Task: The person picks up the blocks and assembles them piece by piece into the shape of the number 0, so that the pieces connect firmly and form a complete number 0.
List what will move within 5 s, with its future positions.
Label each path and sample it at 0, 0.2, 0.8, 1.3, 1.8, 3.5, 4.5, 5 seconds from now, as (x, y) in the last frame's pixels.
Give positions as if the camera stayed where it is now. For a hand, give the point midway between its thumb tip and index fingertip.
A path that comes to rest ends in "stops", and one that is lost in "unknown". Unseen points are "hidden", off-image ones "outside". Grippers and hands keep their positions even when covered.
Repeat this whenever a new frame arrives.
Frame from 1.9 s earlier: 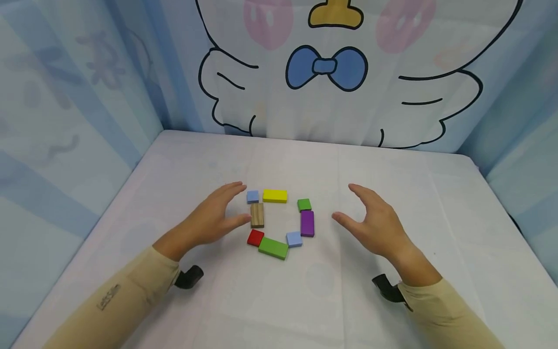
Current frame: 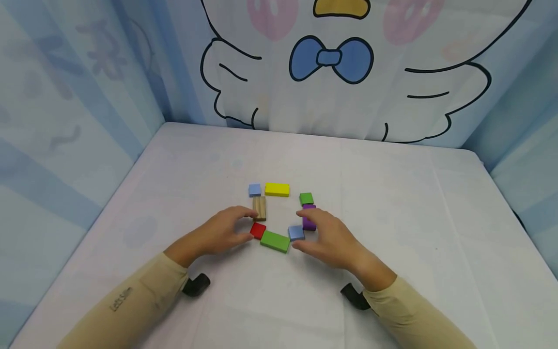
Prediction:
right hand: (297, 227) (294, 230) (286, 235) (283, 237) (283, 240) (283, 247) stops

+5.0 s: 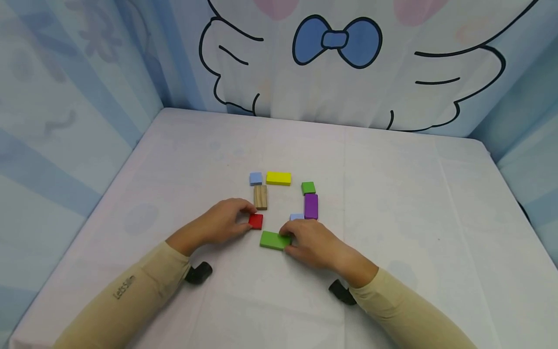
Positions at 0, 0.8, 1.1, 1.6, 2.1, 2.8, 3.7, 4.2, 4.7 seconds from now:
left hand: (255, 219) (255, 223) (256, 224) (257, 227) stops

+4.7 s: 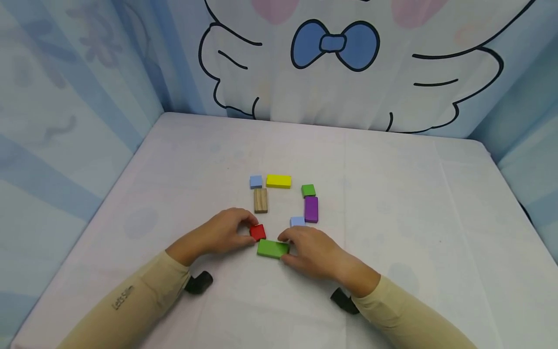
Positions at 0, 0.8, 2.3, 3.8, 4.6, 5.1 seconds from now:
right hand: (283, 248) (302, 227) (302, 223) (298, 221) (303, 223) (303, 228)

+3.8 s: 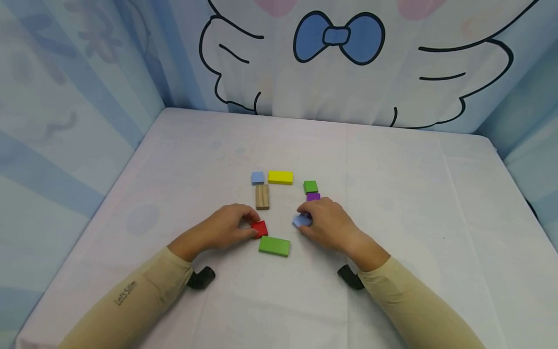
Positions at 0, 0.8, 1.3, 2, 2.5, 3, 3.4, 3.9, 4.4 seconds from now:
small light blue square block: (302, 221) (303, 221) (302, 224) (302, 230) (300, 233) (298, 235) stops
right hand: (301, 218) (306, 220) (306, 226) (305, 231) (303, 233) (300, 236) stops

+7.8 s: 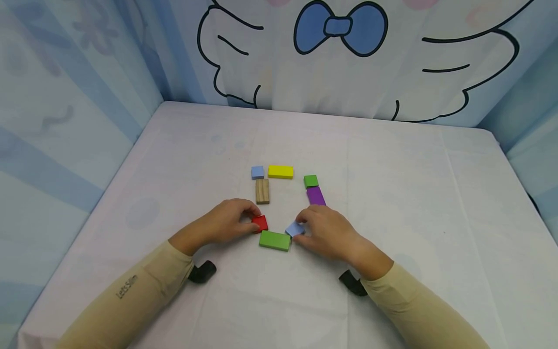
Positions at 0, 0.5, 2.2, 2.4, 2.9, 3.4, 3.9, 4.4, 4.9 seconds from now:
purple rectangular block: (316, 198) (316, 198) (316, 203) (316, 204) (315, 203) (312, 204) (307, 205) stops
right hand: (298, 230) (312, 213) (320, 201) (321, 202) (319, 203) (317, 204) (313, 205) stops

